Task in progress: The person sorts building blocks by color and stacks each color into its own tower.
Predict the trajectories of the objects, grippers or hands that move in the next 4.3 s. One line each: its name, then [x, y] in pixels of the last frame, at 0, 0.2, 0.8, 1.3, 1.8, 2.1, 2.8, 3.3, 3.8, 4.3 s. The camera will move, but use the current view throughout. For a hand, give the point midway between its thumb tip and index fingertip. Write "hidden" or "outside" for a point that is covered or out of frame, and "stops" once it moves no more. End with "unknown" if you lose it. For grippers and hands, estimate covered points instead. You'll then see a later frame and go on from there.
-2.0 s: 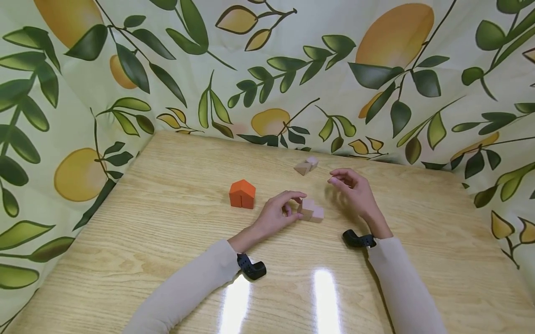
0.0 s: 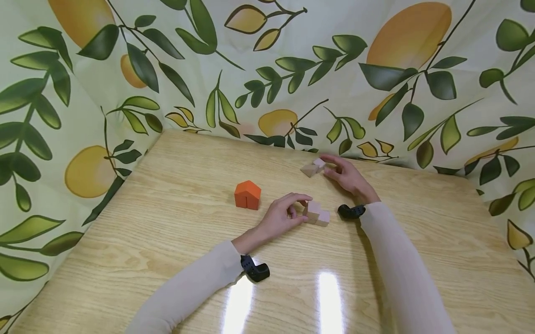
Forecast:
pale wooden cube: [319, 165] [320, 165] [322, 167] [323, 168] [323, 172] [326, 173] [333, 180] [334, 186] [333, 196] [331, 209]
right hand: [327, 163] [325, 163] [324, 166] [325, 169] [326, 171] [329, 172] [335, 181] [337, 186] [337, 196] [334, 210]

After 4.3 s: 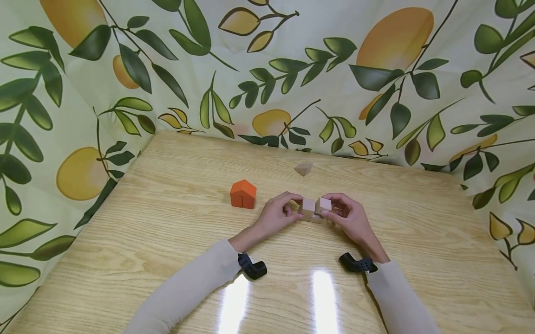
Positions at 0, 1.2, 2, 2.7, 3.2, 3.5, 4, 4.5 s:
right hand: [327, 207] [324, 210] [324, 210] [332, 200] [334, 189] [332, 180] [316, 175] [313, 170]

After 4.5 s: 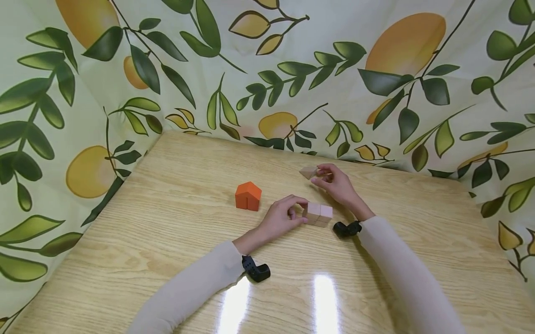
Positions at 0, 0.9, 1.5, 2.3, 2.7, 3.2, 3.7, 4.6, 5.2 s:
pale wooden triangular block: [308, 172] [309, 171] [312, 174] [327, 180] [327, 179] [329, 180] [331, 190] [323, 200] [320, 205]
right hand: [318, 173] [315, 173] [319, 174] [333, 176] [332, 177] [333, 178] [334, 189] [327, 201] [324, 206]

